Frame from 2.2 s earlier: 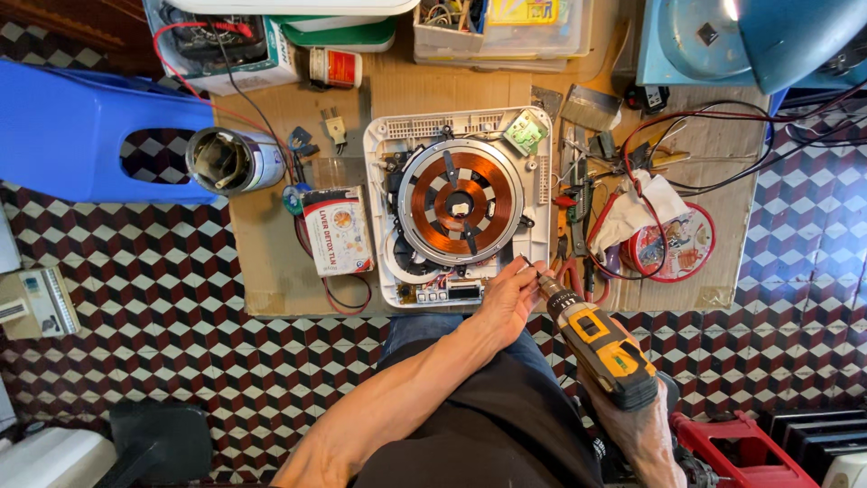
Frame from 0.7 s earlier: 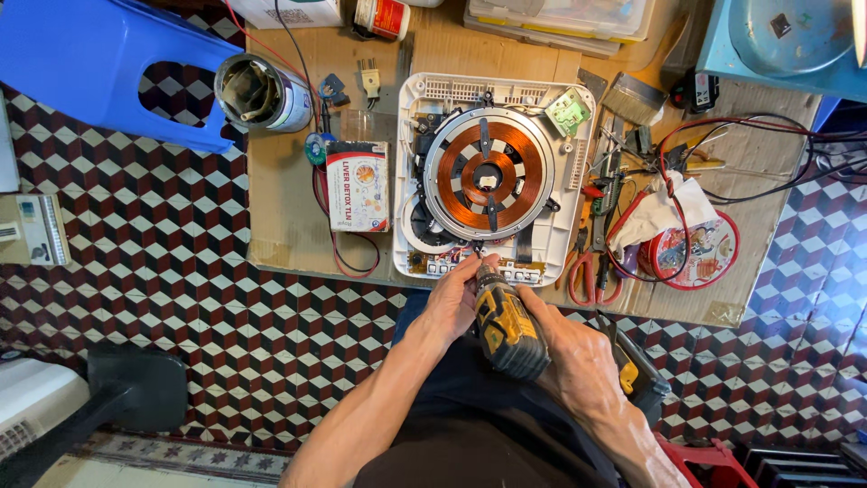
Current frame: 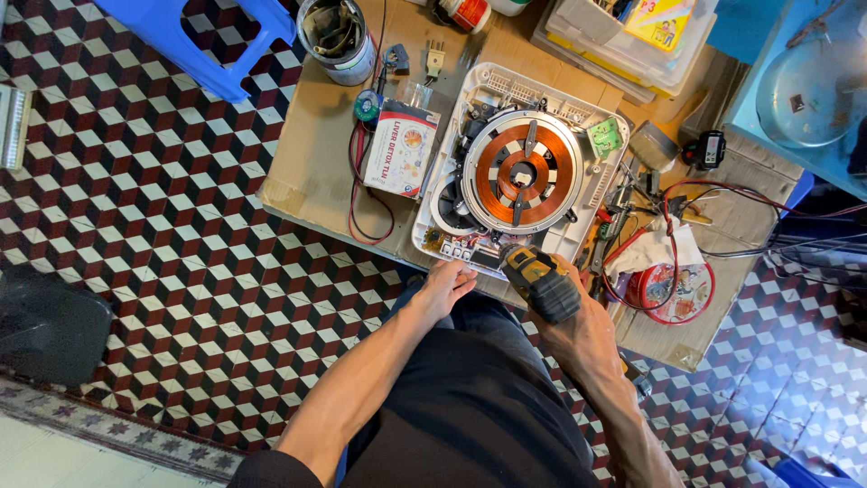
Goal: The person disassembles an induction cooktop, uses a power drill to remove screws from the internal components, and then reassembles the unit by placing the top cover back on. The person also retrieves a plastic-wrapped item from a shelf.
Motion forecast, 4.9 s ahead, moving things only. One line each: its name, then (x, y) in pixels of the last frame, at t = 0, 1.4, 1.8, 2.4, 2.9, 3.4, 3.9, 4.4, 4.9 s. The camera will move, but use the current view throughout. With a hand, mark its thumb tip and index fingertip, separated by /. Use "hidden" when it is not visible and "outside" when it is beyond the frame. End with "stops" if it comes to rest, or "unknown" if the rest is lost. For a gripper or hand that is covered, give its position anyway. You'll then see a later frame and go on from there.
yellow and black cordless drill: (545, 287) (540, 282) (537, 282) (537, 280) (537, 283) (544, 286) (641, 358) (744, 407) (719, 344)
white cooktop base with copper coil: (522, 176) (522, 180) (521, 177) (522, 178) (522, 176) (526, 176) (516, 178) (504, 185) (499, 184)
left hand: (467, 269)/(466, 261) (473, 274)/(475, 264) (474, 272)/(475, 264) (475, 273)/(478, 266) (476, 272)/(479, 266) (475, 267)/(477, 264) (461, 252)/(467, 253) (457, 251)/(461, 254) (449, 237)/(452, 245)
right hand: (532, 305)/(552, 266) (534, 296)/(553, 277) (531, 293)/(545, 264) (544, 293)/(542, 251) (541, 289)/(539, 244) (548, 284)/(537, 239) (604, 370)/(621, 349) (710, 378)/(714, 366) (706, 331)/(694, 321)

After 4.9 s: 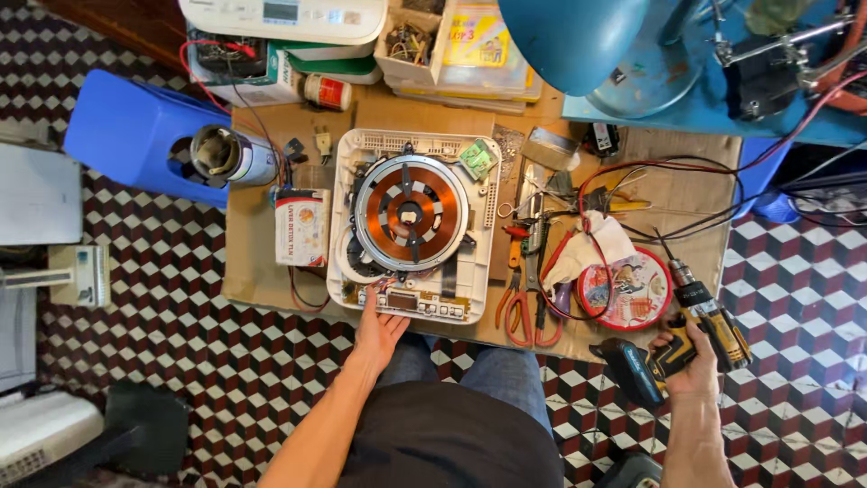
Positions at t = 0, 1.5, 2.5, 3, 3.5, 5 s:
yellow and black cordless drill: (694, 336) (681, 321) stops
white cooktop base with copper coil: (413, 225) (386, 223) (394, 208) (363, 199) (360, 193) (428, 218)
left hand: (368, 289)/(389, 293) (352, 293)/(389, 297) (331, 271)/(372, 276) (277, 236)/(321, 240) (267, 241)/(311, 245) (360, 265)/(372, 261)
right hand: (690, 322)/(678, 312) (404, 264)/(387, 235) (491, 241)/(482, 231) (437, 228)/(431, 220) (407, 219)/(407, 211) (490, 282)/(504, 268)

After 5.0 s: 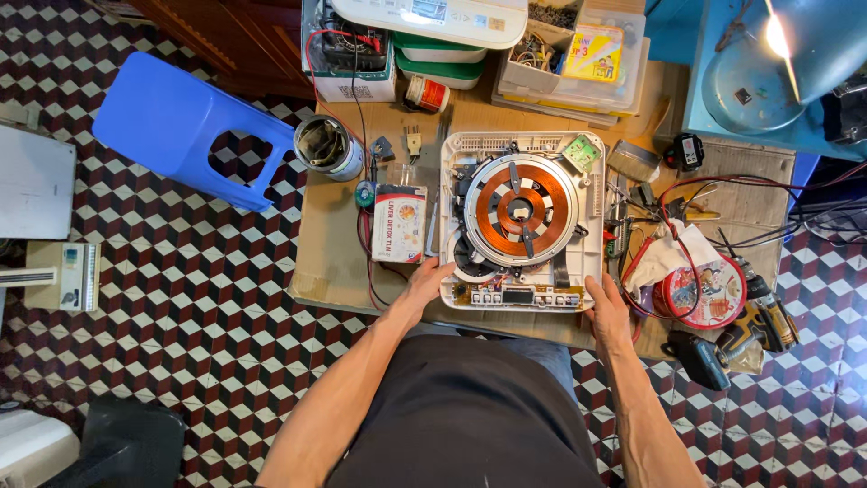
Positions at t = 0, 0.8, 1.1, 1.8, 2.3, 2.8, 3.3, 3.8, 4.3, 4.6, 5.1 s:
white cooktop base with copper coil: (522, 221) (559, 193) (568, 182) (535, 198) (526, 214) (527, 201) (528, 197) (528, 217) (529, 253) (526, 255) (526, 243)
left hand: (451, 264)/(453, 262) (502, 218)/(502, 218) (486, 167)/(493, 187) (393, 179)/(415, 186) (390, 191)/(412, 202) (388, 176)/(401, 191) (393, 171)/(407, 186) (414, 204)/(426, 214) (445, 289)/(448, 287) (446, 287)/(448, 268) (437, 280)/(437, 262)
right hand: (592, 282)/(593, 270) (662, 246)/(645, 256) (705, 221)/(684, 244) (643, 252)/(664, 233) (622, 266)/(620, 240) (637, 246)/(618, 209) (652, 238)/(615, 208) (616, 289)/(628, 274) (597, 335)/(594, 320) (616, 295)/(597, 301) (624, 282)/(597, 288)

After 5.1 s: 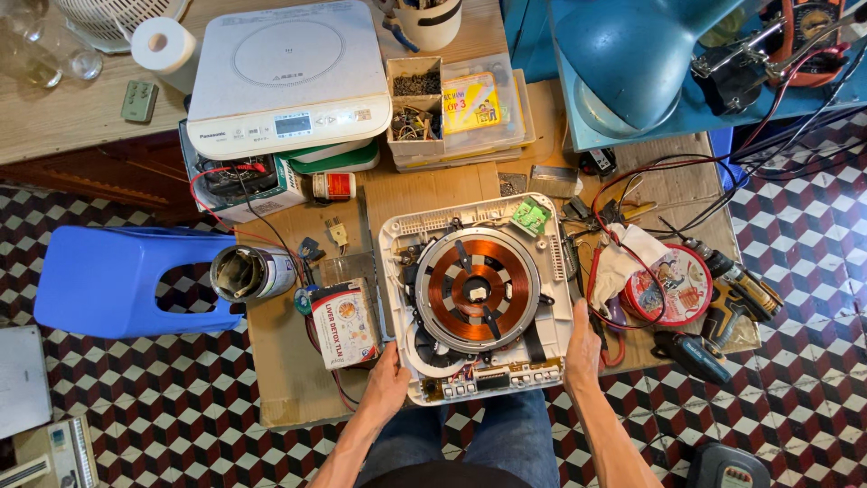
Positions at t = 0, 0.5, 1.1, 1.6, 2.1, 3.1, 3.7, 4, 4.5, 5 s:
white cooktop base with copper coil: (477, 298) (466, 285) stops
left hand: (402, 366)/(398, 345) (398, 362)/(389, 337) (430, 315)/(448, 278) (435, 343)/(456, 302) (442, 363)/(468, 329) (453, 374)/(484, 338) (472, 365)/(500, 331) (474, 362)/(500, 326) (418, 308)/(406, 269) (419, 311)/(409, 269)
right hand: (583, 309)/(564, 318) (582, 305)/(578, 307) (552, 395)/(569, 384) (549, 398)/(567, 387) (546, 399)/(563, 388) (543, 398)/(561, 388) (543, 394)/(561, 384) (543, 393)/(560, 383) (536, 372)/(552, 361) (528, 378)/(546, 367)

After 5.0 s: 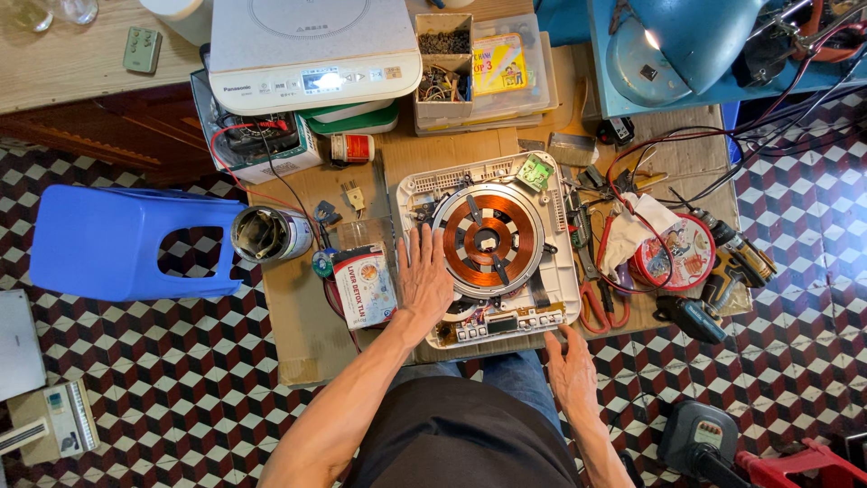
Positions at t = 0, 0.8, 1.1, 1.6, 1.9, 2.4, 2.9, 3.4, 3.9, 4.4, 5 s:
white cooktop top cover: (314, 38) (314, 38) (314, 38) (314, 38) (314, 38) outside outside outside outside (281, 167) (528, 334)
left hand: (444, 272)/(436, 230) (448, 297)/(455, 263) (420, 330)/(420, 330) (453, 329)/(442, 310) (443, 256)/(475, 230) (260, 107)/(251, 114) (226, 19)/(223, 41) (229, 20)/(227, 39) (174, 33)/(176, 48) (177, 231)/(177, 232) (454, 344)/(434, 345)
right hand: (550, 335)/(564, 326) (570, 349)/(578, 340) (583, 328)/(591, 318) (574, 324)/(569, 296) (512, 266)/(506, 237) (491, 219)/(496, 216) (423, 39)/(423, 52) (412, 48)/(419, 60) (401, 64)/(410, 65) (435, 132)/(450, 136) (588, 329)/(588, 323)

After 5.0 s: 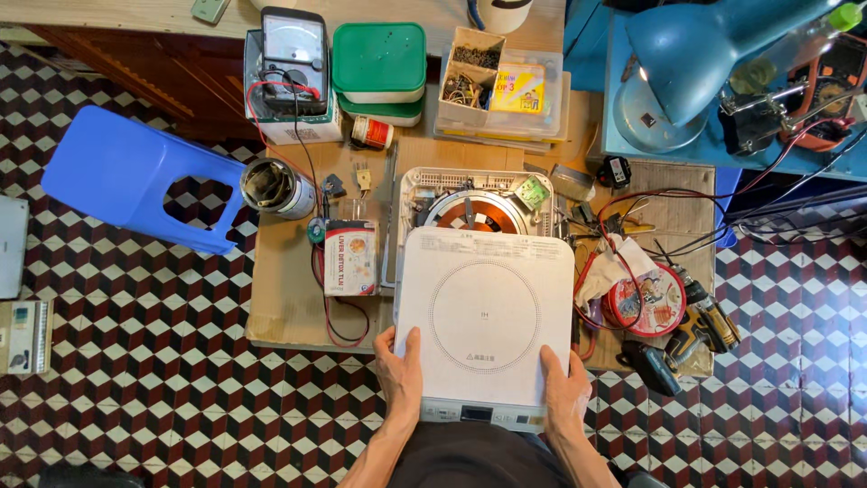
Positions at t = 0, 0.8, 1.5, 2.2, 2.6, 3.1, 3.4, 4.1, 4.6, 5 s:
white cooktop top cover: (484, 325) (472, 246) (475, 239) (474, 237) (477, 234) (477, 247) (480, 249) (478, 250) (477, 240) (475, 234)
left hand: (415, 331)/(397, 330) (414, 260)/(396, 261) (415, 266)/(395, 259) (407, 180)/(410, 193) (409, 212)/(399, 212) (400, 310)/(402, 314) (409, 322)/(409, 319) (412, 286)/(407, 291) (424, 216)/(410, 221) (420, 211)/(405, 220)
right hand: (546, 349)/(549, 346) (532, 269)/(546, 270) (529, 271)/(547, 265) (543, 214)/(543, 223) (540, 249)/(543, 249) (538, 314)/(538, 317) (536, 318)/(534, 318) (548, 293)/(537, 292) (530, 233)/(534, 241) (528, 234)/(538, 245)

